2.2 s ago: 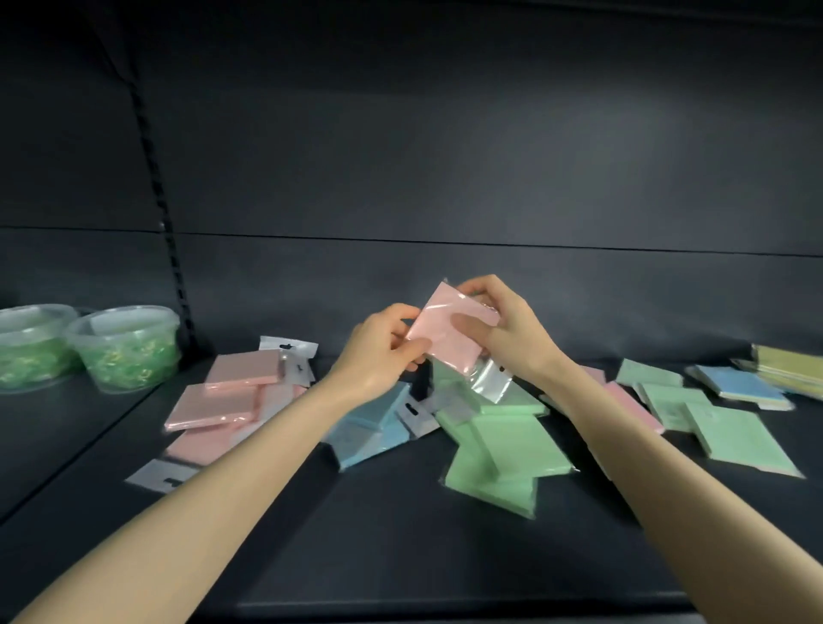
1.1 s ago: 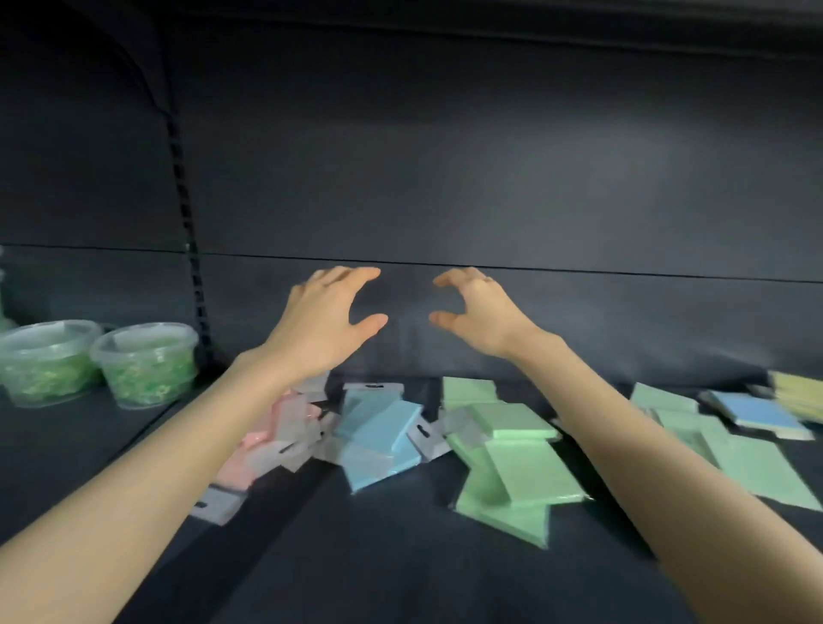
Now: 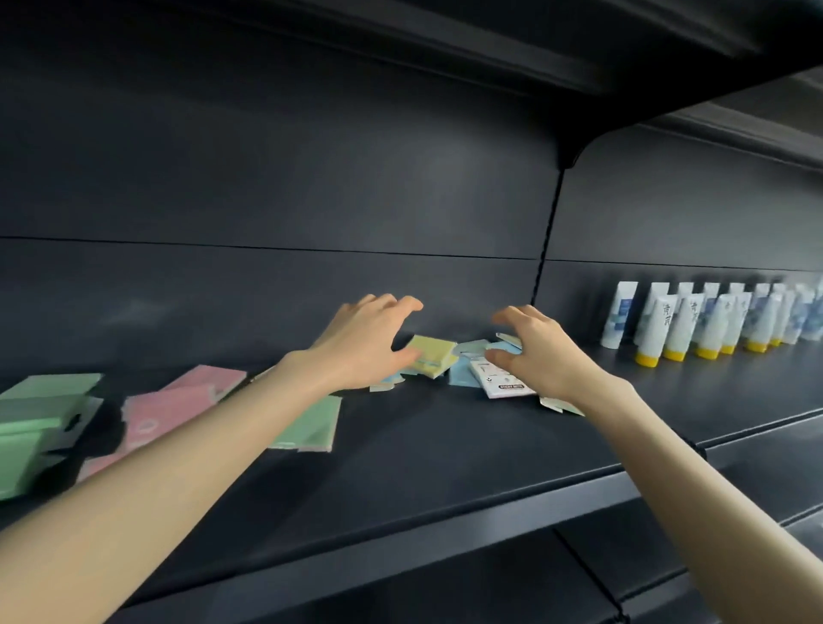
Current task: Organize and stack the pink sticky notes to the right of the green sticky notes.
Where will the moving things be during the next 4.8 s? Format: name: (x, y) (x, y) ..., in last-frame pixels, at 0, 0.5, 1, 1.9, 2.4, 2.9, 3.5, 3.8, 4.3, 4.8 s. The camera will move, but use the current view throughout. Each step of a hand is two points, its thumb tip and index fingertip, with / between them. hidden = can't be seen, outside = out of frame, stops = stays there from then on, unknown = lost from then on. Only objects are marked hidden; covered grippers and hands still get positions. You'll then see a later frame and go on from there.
light blue sticky note pack in clear wrap: (463, 373) (463, 373) (463, 373) (463, 373) (470, 385) (474, 386) (468, 386) (456, 365) (352, 355) (301, 369)
blue sticky note pad with round sticker: hidden (517, 358) (517, 358) (517, 358) (533, 382) (532, 385) (535, 379) (525, 356) (437, 342) (402, 376)
left hand: (423, 338)/(424, 295) (487, 338)/(478, 312) (519, 369)/(483, 364) (540, 396)/(504, 380) (537, 400)/(488, 363) (535, 389)/(485, 364) (493, 375)/(460, 355) (473, 348)/(461, 327) (352, 337)/(350, 324) (280, 346)/(273, 339)
right hand: (486, 347)/(490, 315) (517, 338)/(519, 318) (511, 356)/(508, 346) (517, 367)/(511, 350) (527, 374)/(531, 352) (529, 377)/(529, 350) (530, 374)/(521, 340) (520, 353)/(514, 330) (430, 332)/(432, 313) (393, 354)/(397, 344)

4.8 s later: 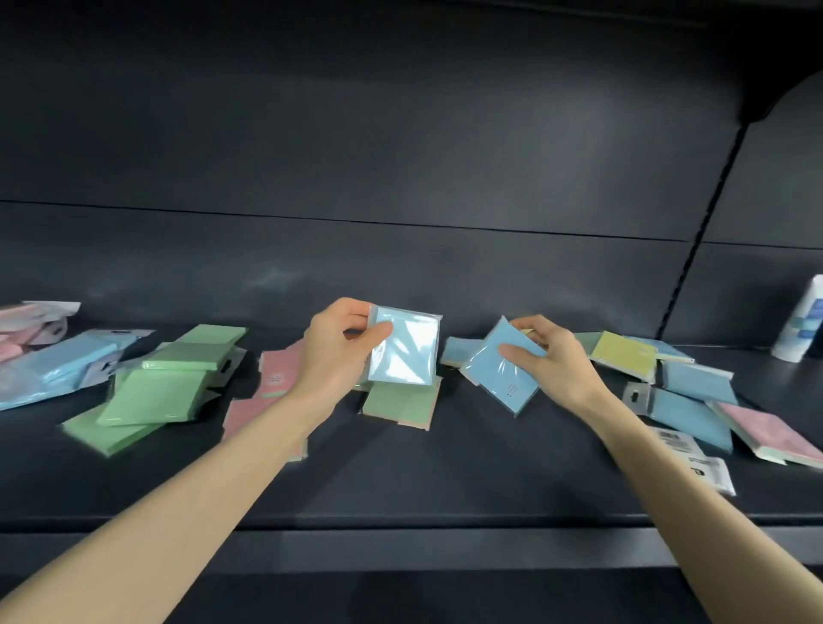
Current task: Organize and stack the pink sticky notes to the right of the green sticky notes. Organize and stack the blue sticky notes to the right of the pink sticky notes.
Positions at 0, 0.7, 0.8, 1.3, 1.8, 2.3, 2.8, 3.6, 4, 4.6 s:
light blue sticky note pack in clear wrap: (404, 346) (373, 340) (353, 339) (137, 342) (16, 388) (14, 402) (14, 402) hidden hidden hidden
blue sticky note pad with round sticker: (507, 365) (491, 397) stops
blue sticky note pad with round sticker: (664, 349) (664, 349) (664, 349) (664, 349) (664, 349) (664, 349) (664, 349) (664, 349) (664, 349) (633, 344)
left hand: (386, 322)/(381, 315) (354, 318)/(345, 312) (333, 317)/(322, 312) (111, 321)/(101, 306) outside (43, 312)/(60, 260) (361, 384)/(374, 311) (627, 342)/(621, 308) (633, 340)/(604, 315) (634, 353)/(602, 336)
right hand: (499, 342)/(504, 331) (424, 326)/(424, 306) (382, 322)/(384, 302) (182, 328)/(191, 300) (59, 366)/(64, 345) (136, 317)/(154, 286) (456, 388)/(467, 341) (681, 354)/(682, 332) (664, 341)/(668, 331) (637, 333)/(635, 338)

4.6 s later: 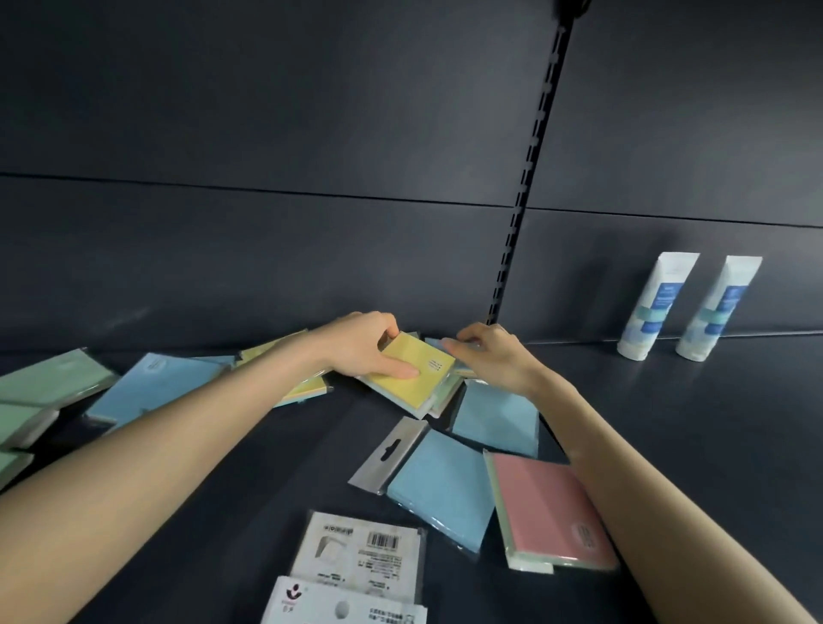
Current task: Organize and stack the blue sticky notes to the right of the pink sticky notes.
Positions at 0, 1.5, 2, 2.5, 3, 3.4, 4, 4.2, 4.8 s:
yellow sticky note pad: (411, 371) (191, 365) (242, 449) (262, 456) stops
blue sticky note pad with round sticker: (445, 350) (364, 315) (354, 394) (341, 363) (157, 417) (156, 387) stops
pink sticky note pad with white labelled back: (354, 573) (354, 573) (354, 573) (354, 573) (354, 573) (354, 573) (354, 573) (375, 586) (343, 604)
left hand: (420, 371)/(397, 343) (183, 321)/(188, 321) (214, 424)/(218, 375) (242, 423)/(235, 347) (40, 458)/(56, 404) (86, 432)/(107, 388) (380, 590)/(384, 485) outside/(408, 532) outside/(389, 600)
right hand: (440, 338)/(452, 339) (359, 298)/(366, 258) (341, 386)/(353, 338) (318, 354)/(328, 311) (85, 425)/(146, 390) (177, 423)/(208, 385) (434, 475)/(443, 434) (430, 509)/(451, 456) (398, 531)/(432, 467)

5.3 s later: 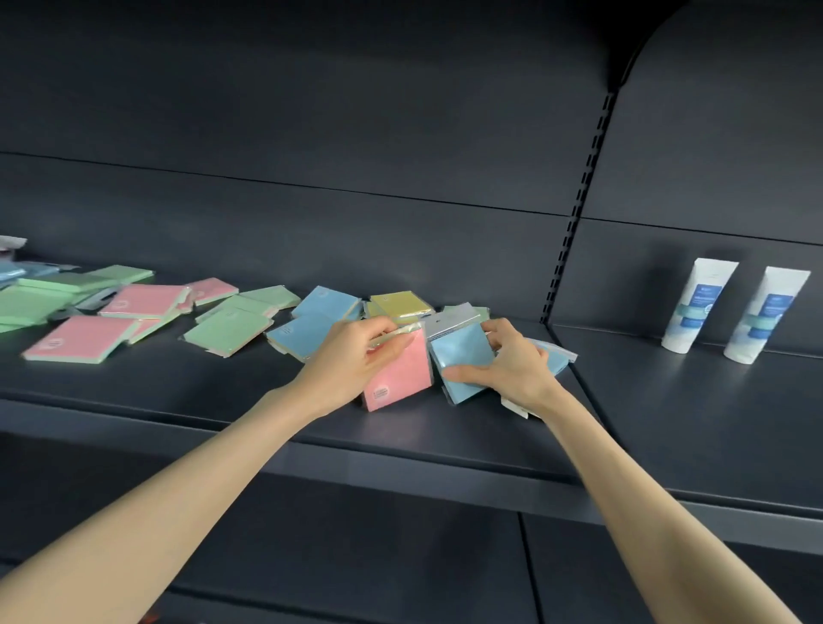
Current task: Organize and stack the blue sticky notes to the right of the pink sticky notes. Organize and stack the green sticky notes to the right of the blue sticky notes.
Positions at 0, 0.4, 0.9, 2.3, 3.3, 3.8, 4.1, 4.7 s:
pink sticky note pad with white labelled back: (396, 368) (356, 365) (224, 333) (141, 289) stops
blue sticky note pack with hang tab: (462, 358) (443, 328) (317, 298) (65, 231) (1, 261) stops
left hand: (413, 333)/(400, 353) (349, 316)/(358, 308) (202, 309)/(213, 274) (39, 229)/(46, 216) outside (23, 198)/(52, 155) (120, 275)/(157, 227) (367, 279)/(393, 247)
right hand: (442, 369)/(474, 330) (423, 340)/(449, 306) (315, 290)/(329, 274) (74, 217)/(67, 198) (16, 222)/(41, 211) (108, 212)/(140, 184) (210, 291)/(244, 258) (440, 306)/(464, 281)

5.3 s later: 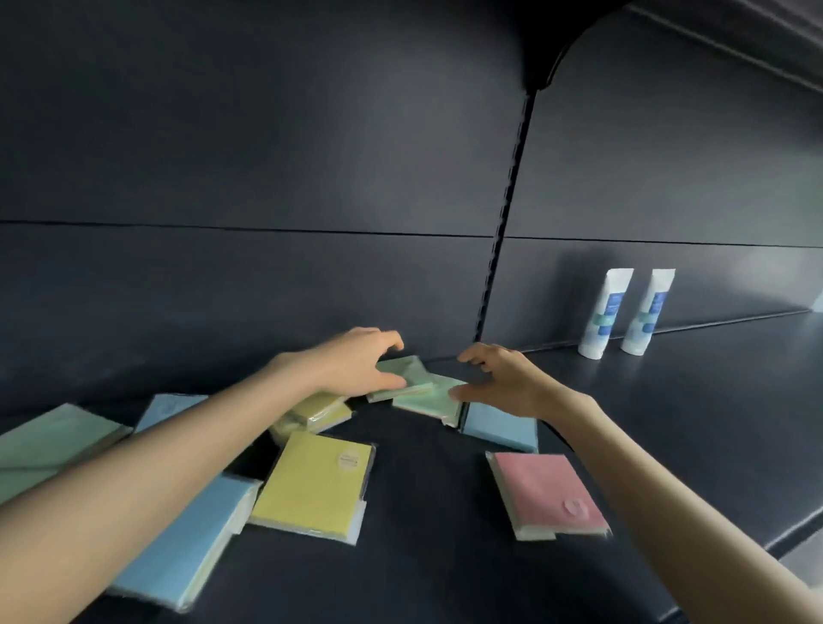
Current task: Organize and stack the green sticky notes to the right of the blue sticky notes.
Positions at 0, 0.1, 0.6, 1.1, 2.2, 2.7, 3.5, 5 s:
green sticky note pad: (401, 377) (401, 377) (400, 376) (396, 325) outside outside outside outside
green sticky note pad: (432, 399) (432, 399) (435, 398) (447, 350) outside outside hidden outside
pink sticky note pad with round sticker: (548, 494) (548, 494) (548, 494) (548, 494) (548, 494) (548, 494) (548, 494) (536, 518)
left hand: (409, 376)/(404, 344) (414, 376)/(403, 345) (421, 391)/(393, 356) (425, 343)/(381, 301) outside outside (52, 546)/(91, 468) (539, 524)/(491, 471)
right hand: (448, 391)/(457, 356) (441, 393)/(447, 356) (432, 401)/(427, 355) (443, 360)/(445, 327) (14, 430)/(31, 391) outside (199, 454)/(210, 418) (510, 447)/(504, 393)

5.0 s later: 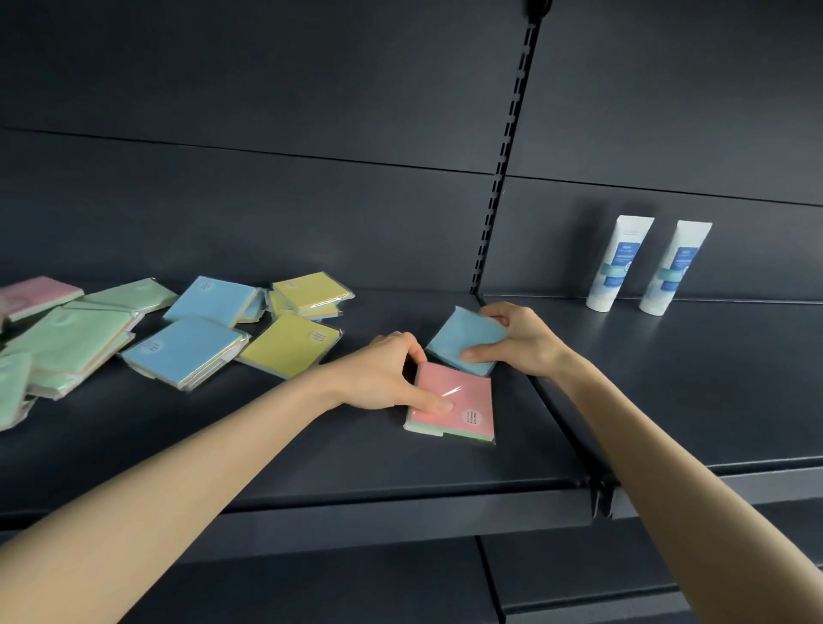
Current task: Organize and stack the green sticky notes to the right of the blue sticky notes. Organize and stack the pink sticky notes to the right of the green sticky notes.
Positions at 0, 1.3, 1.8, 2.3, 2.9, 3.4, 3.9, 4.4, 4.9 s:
pink sticky note pad with round sticker: (451, 400) outside outside outside outside outside stops
light blue sticky note pack with folded tab: (465, 340) outside outside outside outside outside outside outside outside
left hand: (451, 403)/(429, 364) outside outside outside outside outside outside outside outside
right hand: (462, 356)/(475, 317) outside outside outside outside outside outside outside outside

